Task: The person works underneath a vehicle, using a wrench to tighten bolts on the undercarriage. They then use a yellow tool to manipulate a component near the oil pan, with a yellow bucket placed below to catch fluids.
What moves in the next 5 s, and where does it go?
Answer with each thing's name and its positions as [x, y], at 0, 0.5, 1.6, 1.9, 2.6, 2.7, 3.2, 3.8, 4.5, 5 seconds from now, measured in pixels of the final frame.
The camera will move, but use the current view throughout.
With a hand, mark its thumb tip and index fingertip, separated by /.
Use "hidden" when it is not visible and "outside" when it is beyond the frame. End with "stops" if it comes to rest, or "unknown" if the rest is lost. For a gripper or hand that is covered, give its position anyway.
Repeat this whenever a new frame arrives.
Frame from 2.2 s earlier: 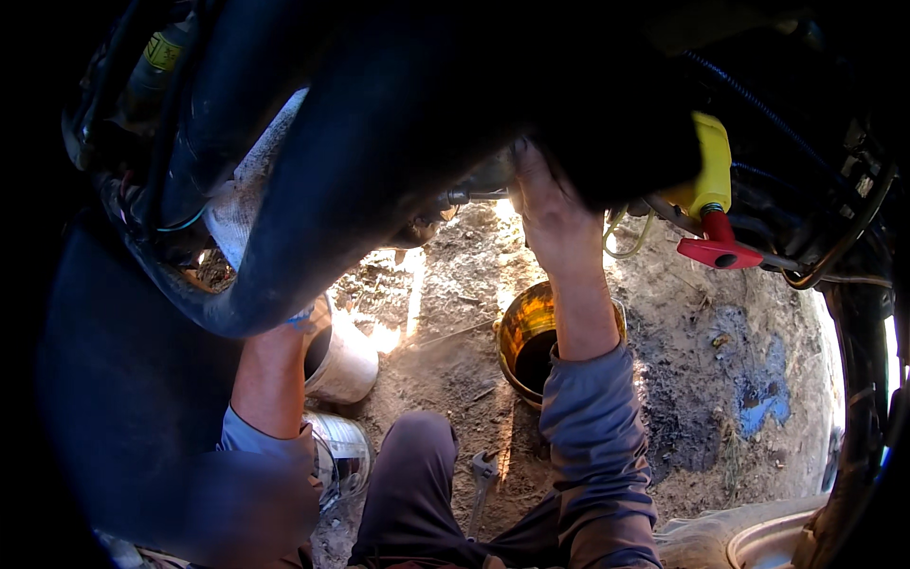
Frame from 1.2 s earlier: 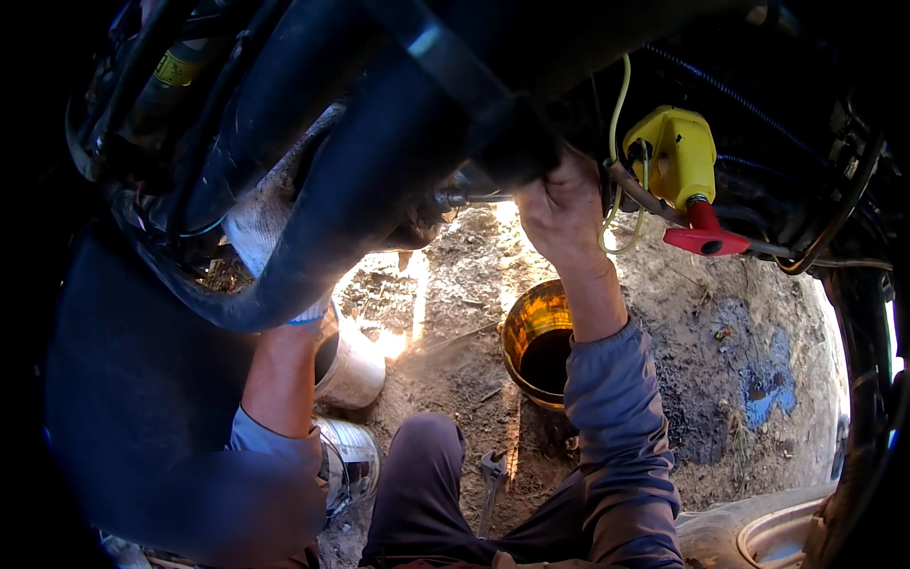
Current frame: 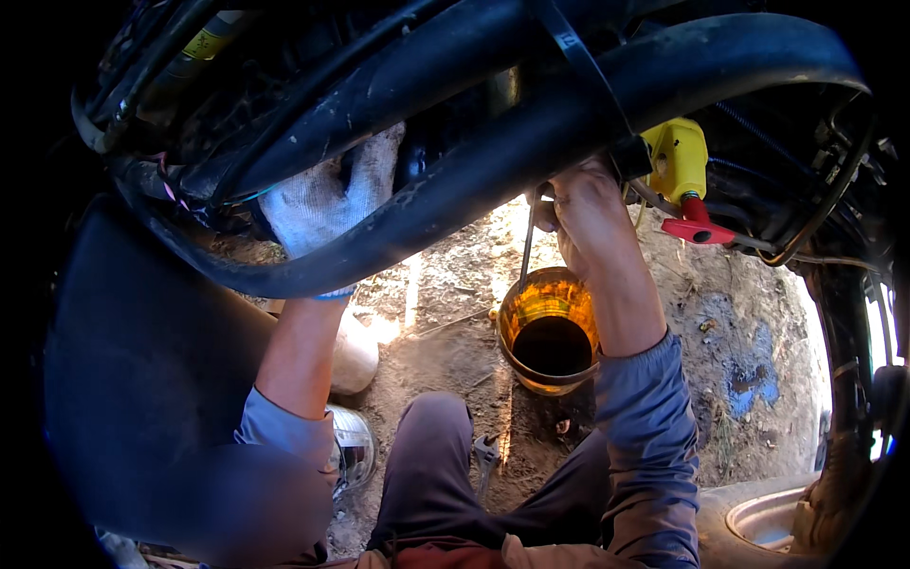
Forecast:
thin metal hex wrench: [530, 233] [553, 241] [534, 238] [529, 238] [512, 234] [509, 233] hidden hidden [521, 257] hidden
left hand: [356, 144]/[360, 112] [364, 135]/[351, 113] [379, 135]/[371, 105] [374, 140]/[363, 107] [401, 133]/[388, 106] [403, 135]/[388, 107] [398, 129]/[379, 96] [392, 139]/[362, 104] [390, 138]/[348, 103] [409, 141]/[373, 94]
right hand: [538, 148]/[516, 145] [547, 133]/[534, 135] [550, 136]/[541, 142] [551, 146]/[541, 158] [547, 153]/[538, 138] [548, 153]/[539, 141] [549, 145]/[543, 132] [537, 142]/[535, 124] [541, 149]/[538, 158] [550, 157]/[551, 146]

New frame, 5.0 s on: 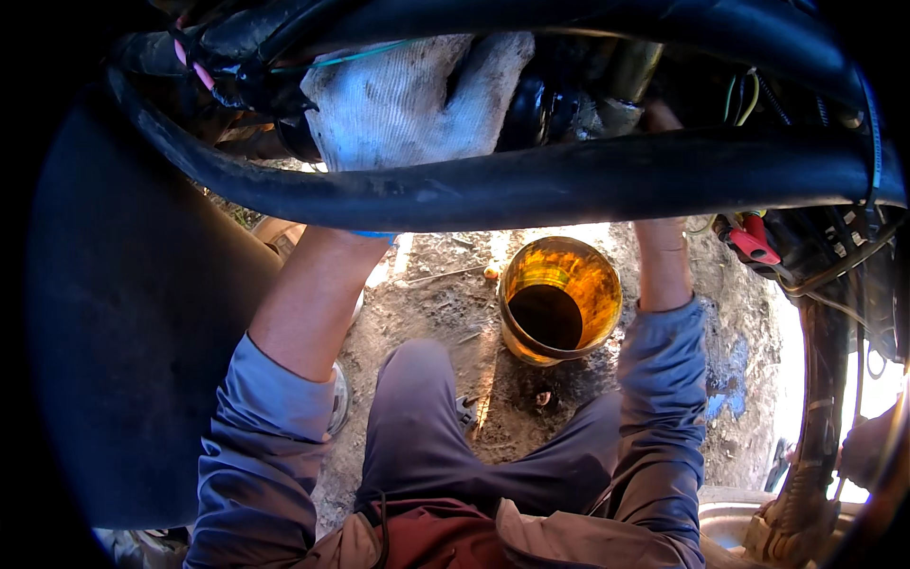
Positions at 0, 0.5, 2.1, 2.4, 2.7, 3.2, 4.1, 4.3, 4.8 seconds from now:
thin metal hex wrench: hidden hidden hidden hidden hidden hidden [611, 147] [590, 219] [594, 201]
right hand: [616, 129]/[620, 119] [637, 134]/[627, 128] [705, 160]/[674, 136] [667, 79]/[675, 53] [646, 77]/[654, 62] [653, 95]/[657, 89] [613, 149]/[604, 141] [618, 123]/[601, 115] [612, 113]/[604, 101]

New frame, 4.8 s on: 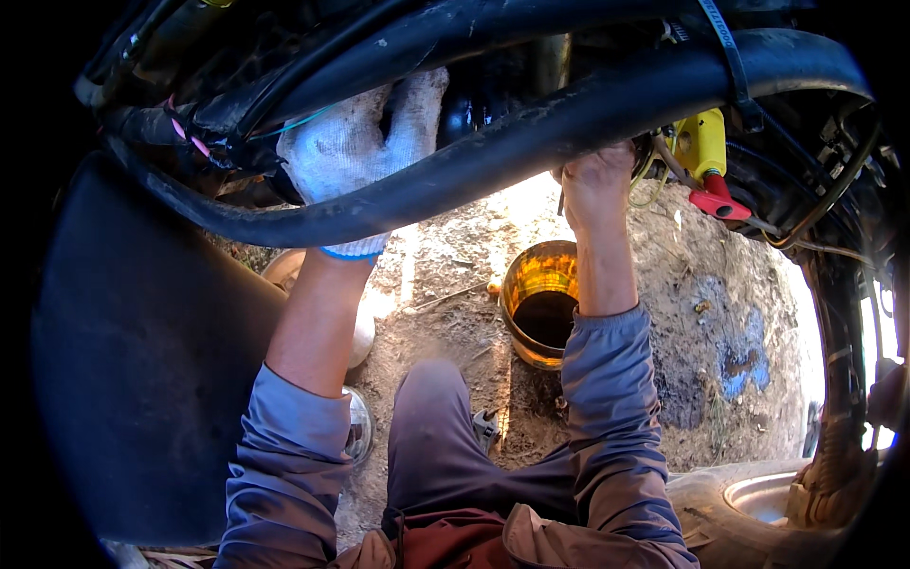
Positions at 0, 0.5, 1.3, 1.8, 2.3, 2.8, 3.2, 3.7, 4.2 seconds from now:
thin metal hex wrench: [562, 198] [548, 199] hidden hidden hidden [548, 211] [553, 210] [560, 208] hidden
right hand: [562, 112]/[553, 103] [563, 120]/[559, 102] [565, 122]/[561, 103] [568, 117]/[562, 113] [568, 122]/[558, 118] [567, 118]/[550, 132] [578, 123]/[567, 120] [569, 128]/[551, 139] [568, 207]/[593, 160]

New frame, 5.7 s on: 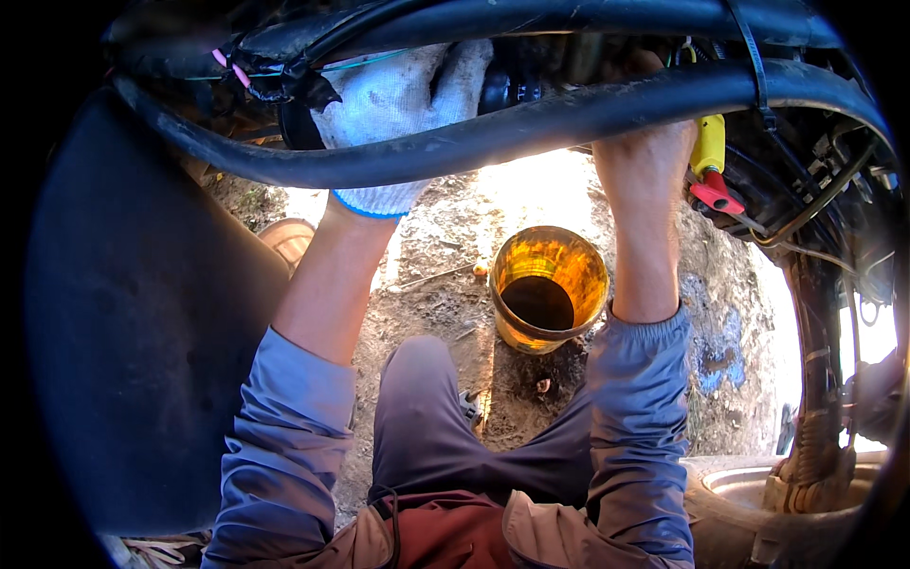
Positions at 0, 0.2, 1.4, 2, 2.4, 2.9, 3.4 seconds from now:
thin metal hex wrench: hidden hidden hidden [555, 219] [568, 185] [556, 169] hidden
right hand: [604, 78]/[608, 77] [609, 79]/[614, 73] [596, 108]/[592, 95] [566, 162]/[562, 143] [581, 110]/[577, 101] [575, 88]/[577, 81] [566, 94]/[573, 86]

